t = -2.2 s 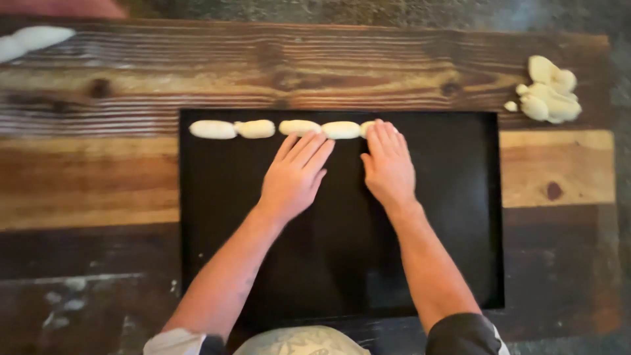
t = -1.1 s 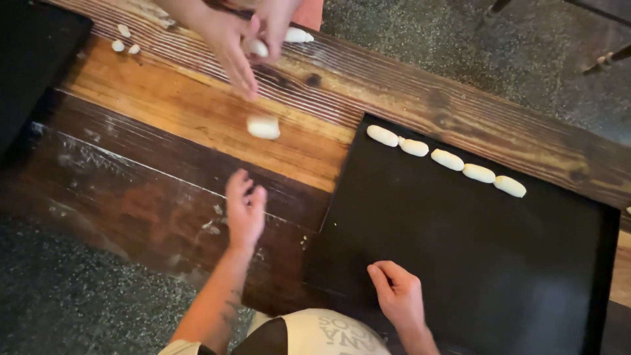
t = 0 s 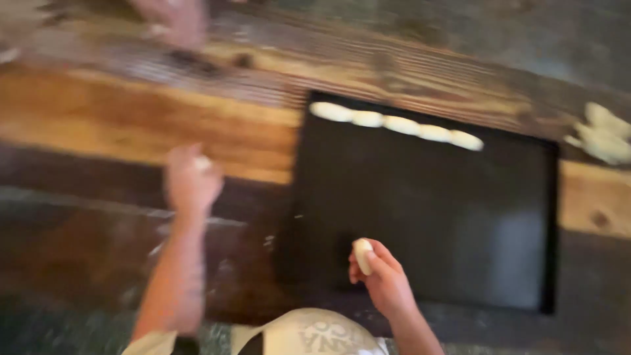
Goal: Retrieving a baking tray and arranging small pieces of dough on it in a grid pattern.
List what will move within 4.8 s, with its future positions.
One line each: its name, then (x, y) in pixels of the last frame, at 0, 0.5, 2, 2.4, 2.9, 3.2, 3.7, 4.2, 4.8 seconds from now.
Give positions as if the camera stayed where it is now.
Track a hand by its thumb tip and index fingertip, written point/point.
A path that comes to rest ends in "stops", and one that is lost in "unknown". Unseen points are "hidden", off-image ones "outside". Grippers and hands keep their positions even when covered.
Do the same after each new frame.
oblong dough piece: (364, 256) (511, 146) (490, 144) stops
oblong dough piece: (201, 163) (361, 191) (526, 151) (526, 151) (518, 150) stops
oblong dough piece: hidden hidden (230, 249) (522, 202) (543, 153) stops
oblong dough piece: hidden hidden (249, 148) hidden hidden hidden (259, 140) (196, 196) (326, 142)
oblong dough piece: hidden hidden hidden hidden hidden hidden (241, 86) (209, 84) (365, 196)
left hand: (215, 168)/(197, 147) (349, 208)/(332, 175) (232, 237)/(226, 227) (510, 187)/(520, 169) (509, 157)/(523, 143) (499, 144)/(508, 131) (278, 154)/(254, 141) (198, 203)/(200, 179) (320, 142)/(330, 135)
right hand: (367, 252)/(357, 246) (495, 152)/(505, 136) (443, 230)/(439, 213) (519, 204)/(534, 189) (548, 155)/(549, 142) (499, 160)/(516, 134) (417, 160)/(430, 134) (213, 100)/(211, 74) (360, 204)/(365, 188)

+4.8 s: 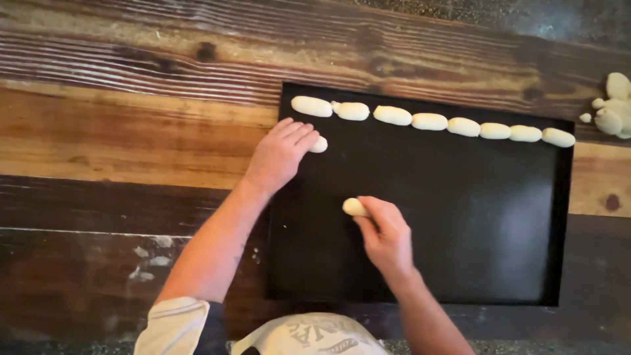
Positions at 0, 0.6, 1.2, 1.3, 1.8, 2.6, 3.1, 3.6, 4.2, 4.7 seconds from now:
oblong dough piece: (359, 208) (299, 179) (302, 174) stops
oblong dough piece: hidden hidden (51, 46) (51, 46) (153, 127) (253, 206) (285, 224) (293, 219) (293, 219) (299, 215)
oblong dough piece: hidden hidden hidden hidden hidden hidden (205, 182) (299, 247) stops
oblong dough piece: hidden hidden hidden hidden hidden hidden hidden (194, 176) (297, 283) (291, 284)
left hand: (306, 142)/(316, 133) (244, 211)/(231, 188) (242, 210)/(229, 188) (243, 209)/(229, 188) (246, 210)/(226, 189) (256, 210)/(256, 190) (209, 198)/(209, 175) (205, 202)/(178, 173) (306, 285)/(297, 280) (295, 231)/(294, 209)
right hand: (354, 213)/(358, 196) (290, 193)/(291, 168) (288, 160)/(298, 128) (291, 174)/(296, 149) (303, 216)/(302, 199) (303, 254)/(305, 236) (302, 228)/(310, 210) (302, 253)/(305, 244) (322, 269)/(323, 257) (308, 226)/(311, 209)

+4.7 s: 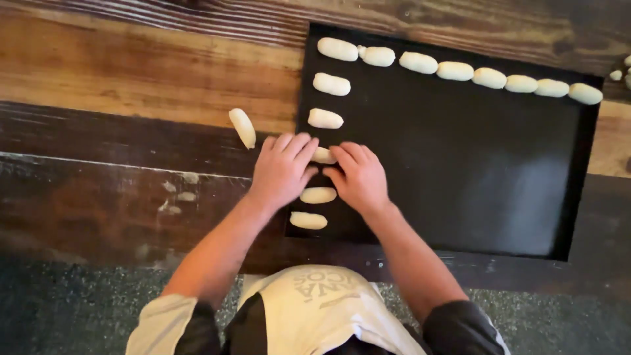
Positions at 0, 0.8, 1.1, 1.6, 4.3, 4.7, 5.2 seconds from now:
oblong dough piece: (243, 128) (243, 128) (267, 127) (370, 80) (374, 87) stops
oblong dough piece: hidden hidden (222, 65) (224, 57) (413, 89) stops
left hand: (314, 171)/(315, 148) (290, 179)/(270, 160) (275, 137)/(267, 115) (246, 71)/(213, 45) (270, 186)/(253, 164) (264, 186)/(252, 170) (226, 160)/(187, 144)
right hand: (327, 167)/(331, 149) (312, 223)/(315, 207) (326, 191)/(329, 170) (364, 87)/(372, 73) outside (430, 260)/(428, 277) (391, 243)/(389, 260)

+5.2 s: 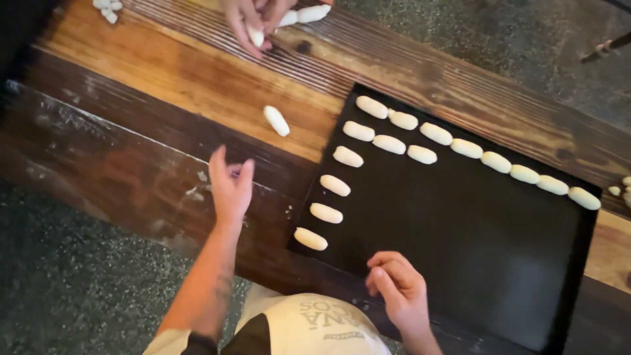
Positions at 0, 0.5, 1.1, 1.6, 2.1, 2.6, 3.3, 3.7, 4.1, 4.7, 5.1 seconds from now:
oblong dough piece: (276, 120) (315, 138) (443, 201) (475, 161) (455, 168) (450, 167) stops
oblong dough piece: (255, 35) (244, 99) (234, 158) (445, 212) (492, 194) (494, 180) (479, 183) stops
oblong dough piece: hidden hidden hidden hidden hidden (332, 103) (334, 134) (517, 194) (524, 198) (508, 195) (508, 195)
oblong dough piece: hidden hidden hidden (295, 121) (295, 121) (289, 114) (271, 187) (401, 219) (551, 229) (547, 209) (547, 209)
oblong dough piece: hidden hidden hidden hidden hidden hidden hidden (342, 81) (338, 79) (332, 77) (420, 129)
left hand: (254, 164)/(228, 144) (317, 150)/(318, 144) (227, 173)/(239, 151) (438, 204)/(441, 191) (454, 173)/(463, 165) (321, 131)/(314, 105) (267, 187)/(270, 173) (398, 219)/(397, 205) (518, 216)/(534, 203) (338, 93)/(323, 76) (404, 135)/(397, 131)
right hand: (375, 270)/(371, 287) (345, 212)/(341, 203) (437, 207)/(446, 197) (432, 225)/(435, 207) (490, 196)/(501, 186) (461, 189)/(476, 170) (343, 139)/(338, 124) (512, 201)/(515, 187) (539, 231)/(552, 221) (522, 240)/(542, 227) (486, 232)/(502, 215)

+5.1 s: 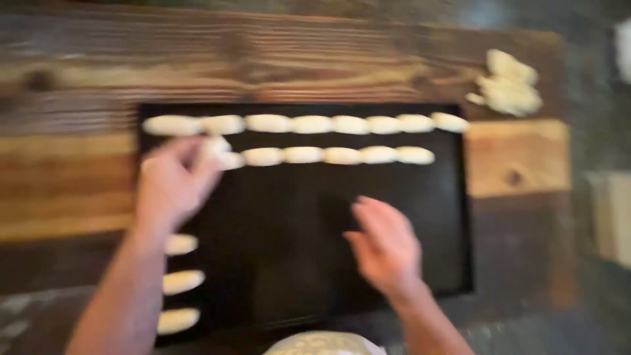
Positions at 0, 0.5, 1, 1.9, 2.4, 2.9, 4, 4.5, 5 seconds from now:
oblong dough piece: (214, 150) (452, 158) (454, 154) (447, 155) stops
oblong dough piece: hidden hidden hidden outside outside outside (185, 284) (184, 210) (219, 202)
oblong dough piece: hidden hidden hidden hidden hidden outside outside (227, 255) (253, 198)
left hand: (214, 154)/(211, 147) (419, 161)/(427, 148) (374, 180)/(370, 143) (98, 280)/(67, 253) (93, 275)/(67, 251) (59, 261)/(3, 255) (24, 254)/outside (194, 260)/(191, 241) (214, 206)/(213, 196)
right hand: (350, 232)/(356, 211) (458, 162)/(458, 151) (417, 177)/(436, 145) (163, 328)/(159, 301) (173, 334)/(175, 313) (248, 336)/(245, 324) (214, 270)/(211, 252) (228, 262)/(232, 242) (253, 207)/(245, 193)

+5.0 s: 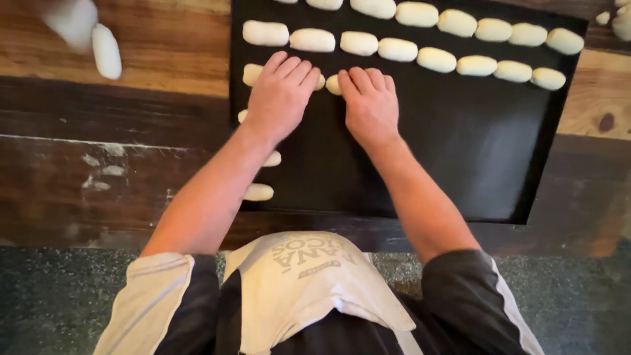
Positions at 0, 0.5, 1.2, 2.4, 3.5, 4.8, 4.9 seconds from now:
oblong dough piece: (107, 51) (64, 71) (310, 146) (395, 93) stops
oblong dough piece: (77, 20) (77, 20) (254, 123) (454, 96) (457, 94) (448, 111) (448, 111)
oblong dough piece: hidden hidden hidden (178, 39) (520, 106) (489, 121) (489, 121)
left hand: (306, 83)/(312, 69) (86, 66)/(38, 48) (261, 139)/(253, 117) (304, 71)/(310, 41) (428, 109)/(446, 88) (193, 160)/(168, 142) (194, 162)/(172, 145)
right hand: (344, 92)/(341, 74) (203, 112)/(190, 85) (309, 158)/(310, 134) (435, 118)/(445, 87) (481, 113)/(492, 99) (367, 218)/(358, 195) (358, 230)/(346, 216)

